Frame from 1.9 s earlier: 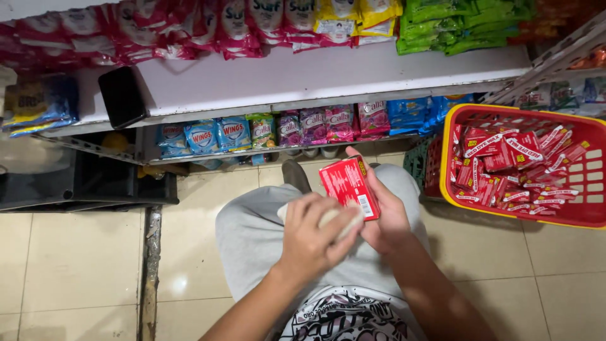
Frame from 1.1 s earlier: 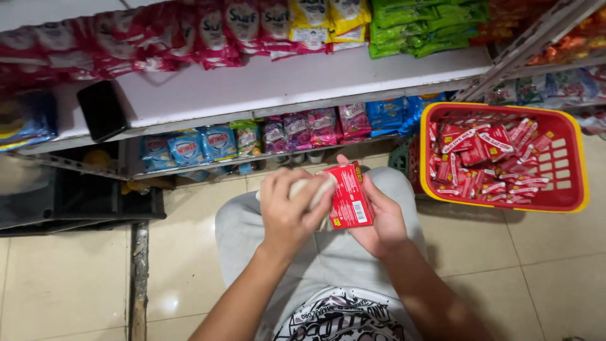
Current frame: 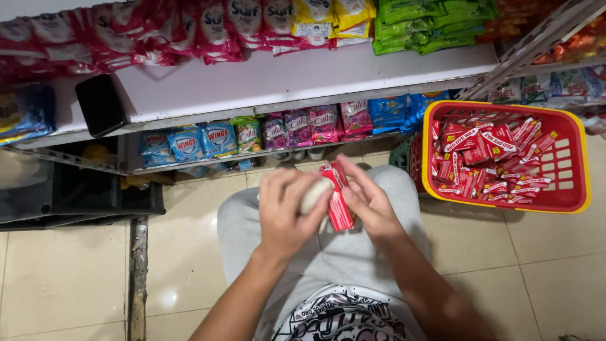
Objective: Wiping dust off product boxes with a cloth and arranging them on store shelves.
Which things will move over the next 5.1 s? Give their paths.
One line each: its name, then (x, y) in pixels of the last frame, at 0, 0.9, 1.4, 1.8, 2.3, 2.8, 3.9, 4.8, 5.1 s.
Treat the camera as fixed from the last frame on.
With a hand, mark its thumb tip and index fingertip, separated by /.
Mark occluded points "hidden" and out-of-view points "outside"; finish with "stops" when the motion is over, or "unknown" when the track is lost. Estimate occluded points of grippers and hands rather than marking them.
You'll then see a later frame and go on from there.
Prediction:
off-white cloth: (312, 195) (329, 223) (326, 209) (306, 192) (310, 197) (324, 224) (316, 191) (326, 211) (317, 188)
red dye wax box: (337, 196) (341, 184) (343, 186) (337, 197) (337, 190) (349, 182) (346, 190) (346, 181) (346, 190)
left hand: (328, 191)/(320, 174) (351, 219)/(346, 207) (345, 206)/(340, 195) (324, 180)/(318, 168) (328, 191)/(321, 180) (343, 214)/(338, 202) (334, 188)/(329, 172) (351, 216)/(352, 200) (327, 177)/(327, 160)
right hand: (343, 193)/(340, 158) (344, 182)/(348, 154) (348, 182)/(350, 154) (336, 193)/(337, 160) (344, 182)/(347, 153) (357, 175)/(351, 146) (359, 176)/(344, 154) (370, 169)/(350, 150) (363, 174)/(342, 155)

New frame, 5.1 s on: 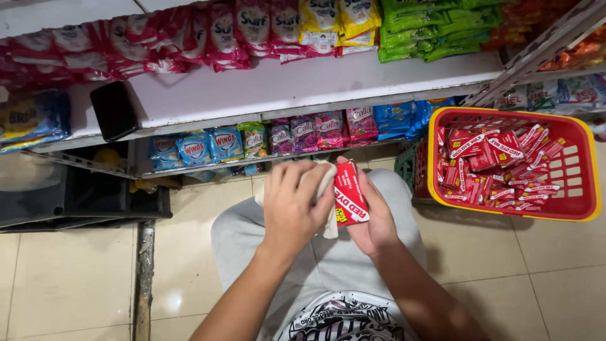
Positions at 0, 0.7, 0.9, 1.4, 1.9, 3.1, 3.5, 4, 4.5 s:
off-white cloth: (320, 191) (336, 206) (346, 222) (340, 222) (325, 198) (327, 194) (336, 227) (338, 230) (319, 199)
red dye wax box: (348, 194) (338, 186) (336, 183) (339, 181) (351, 193) (349, 196) (348, 187) (358, 184) (347, 195)
left hand: (330, 181)/(330, 164) (355, 207)/(354, 189) (365, 219)/(363, 203) (360, 221)/(362, 205) (334, 182)/(331, 166) (337, 179)/(335, 162) (350, 226)/(349, 208) (352, 222)/(347, 209) (338, 194)/(333, 180)
right hand: (365, 178)/(345, 160) (354, 176)/(341, 166) (357, 173)/(344, 163) (387, 159)/(341, 148) (358, 181)/(355, 150) (351, 179)/(347, 161) (362, 176)/(349, 148) (377, 169)/(370, 136) (366, 178)/(346, 150)

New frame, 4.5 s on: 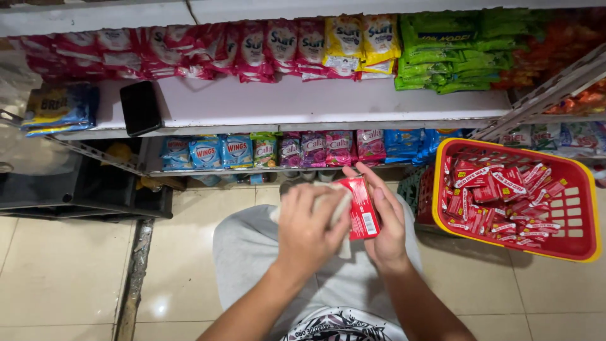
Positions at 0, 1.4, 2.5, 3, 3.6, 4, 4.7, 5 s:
off-white cloth: (331, 207) (347, 237) (314, 218) (318, 215) (318, 199) (339, 211) (347, 222) (321, 201)
red dye wax box: (357, 207) (346, 197) (350, 220) (352, 217) (343, 193) (351, 188) (344, 183) (346, 192)
left hand: (349, 205)/(347, 190) (364, 242)/(364, 225) (330, 202)/(329, 189) (330, 198)/(333, 185) (334, 192)/(331, 178) (361, 219)/(362, 203) (364, 222)/(364, 208) (331, 178)/(330, 163)
right hand: (378, 192)/(360, 165) (379, 192)/(351, 167) (342, 246)/(340, 192) (355, 240)/(341, 191) (353, 183)/(349, 160) (366, 181)/(361, 160) (360, 182)/(357, 162) (361, 183)/(353, 162)

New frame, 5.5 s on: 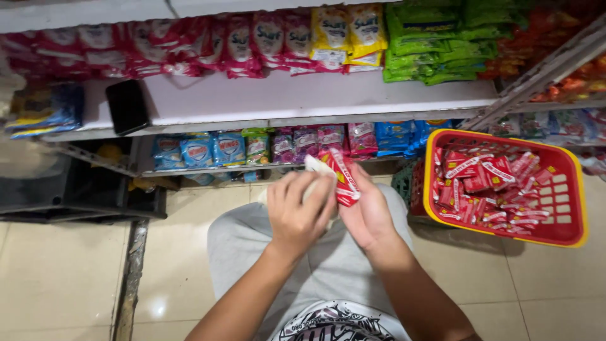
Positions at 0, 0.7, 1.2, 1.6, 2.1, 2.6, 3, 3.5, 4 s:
off-white cloth: (314, 185) (331, 195) (330, 216) (310, 205) (304, 188) (323, 199) (326, 202) (316, 200) (309, 182)
red dye wax box: (339, 177) (344, 173) (339, 172) (341, 178) (332, 176) (332, 171) (330, 173) (327, 166) (335, 158)
left hand: (336, 189)/(335, 177) (349, 209)/(348, 196) (341, 207)/(341, 196) (316, 183)/(314, 174) (314, 189)/(310, 179) (335, 202)/(333, 189) (350, 212)/(349, 199) (317, 174)/(314, 164) (335, 195)/(331, 183)
right hand: (355, 168)/(345, 159) (354, 173)/(354, 168) (348, 173)/(350, 170) (343, 178)/(351, 166) (348, 173)/(351, 169) (345, 174)/(337, 165) (345, 177)/(339, 168) (344, 178)/(340, 166) (344, 170)/(346, 165)

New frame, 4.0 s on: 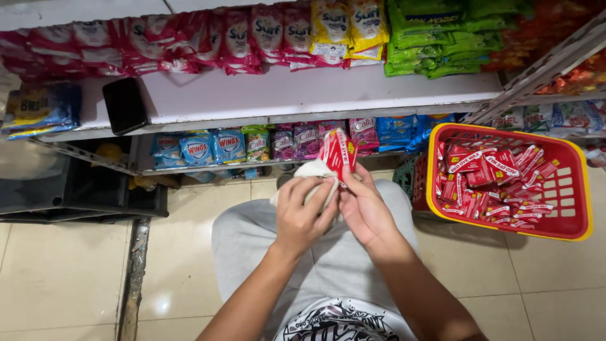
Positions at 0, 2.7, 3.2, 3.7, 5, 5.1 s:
off-white cloth: (312, 180) hidden hidden (343, 263) (311, 307) (311, 310)
red dye wax box: hidden hidden hidden (477, 182) (325, 302) (327, 295)
right hand: (347, 168)/(350, 162) (577, 144)/(586, 135) (468, 191)/(484, 189) (468, 182)/(484, 186) (323, 302)/(334, 276) (331, 294)/(333, 273)

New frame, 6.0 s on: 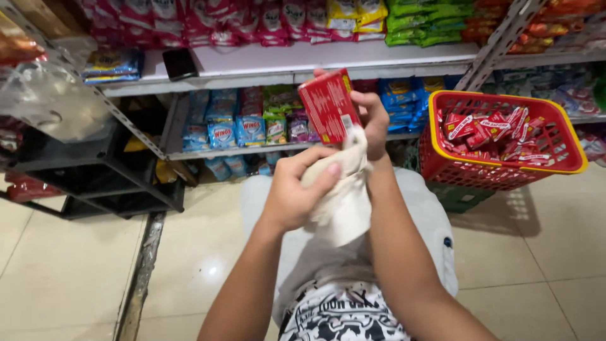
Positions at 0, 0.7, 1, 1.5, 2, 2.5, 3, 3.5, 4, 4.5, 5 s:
off-white cloth: (341, 189) (344, 133) (356, 141) (363, 148) (358, 145) (364, 143) (369, 148) (370, 141) (369, 147) (384, 154) (388, 156)
red dye wax box: (330, 106) (362, 114) (371, 115) (379, 112) (376, 119) (382, 117) (388, 117) (389, 116) (384, 117) (379, 119) (370, 120)
left hand: (338, 173)/(344, 163) (366, 134)/(337, 112) (366, 153)/(359, 127) (364, 173)/(372, 141) (361, 166)/(375, 147) (366, 166)/(380, 150) (373, 171)/(388, 153) (369, 164)/(384, 148) (371, 167)/(384, 154) (385, 169)/(398, 159) (389, 177)/(404, 161)
right hand: (356, 96)/(340, 95) (377, 116)/(349, 86) (396, 115)/(372, 90) (410, 107)/(378, 69) (405, 108)/(364, 80) (412, 110)/(370, 75) (420, 110)/(382, 75) (421, 109)/(382, 74) (416, 110)/(373, 77) (409, 113)/(371, 81) (408, 105)/(359, 84)

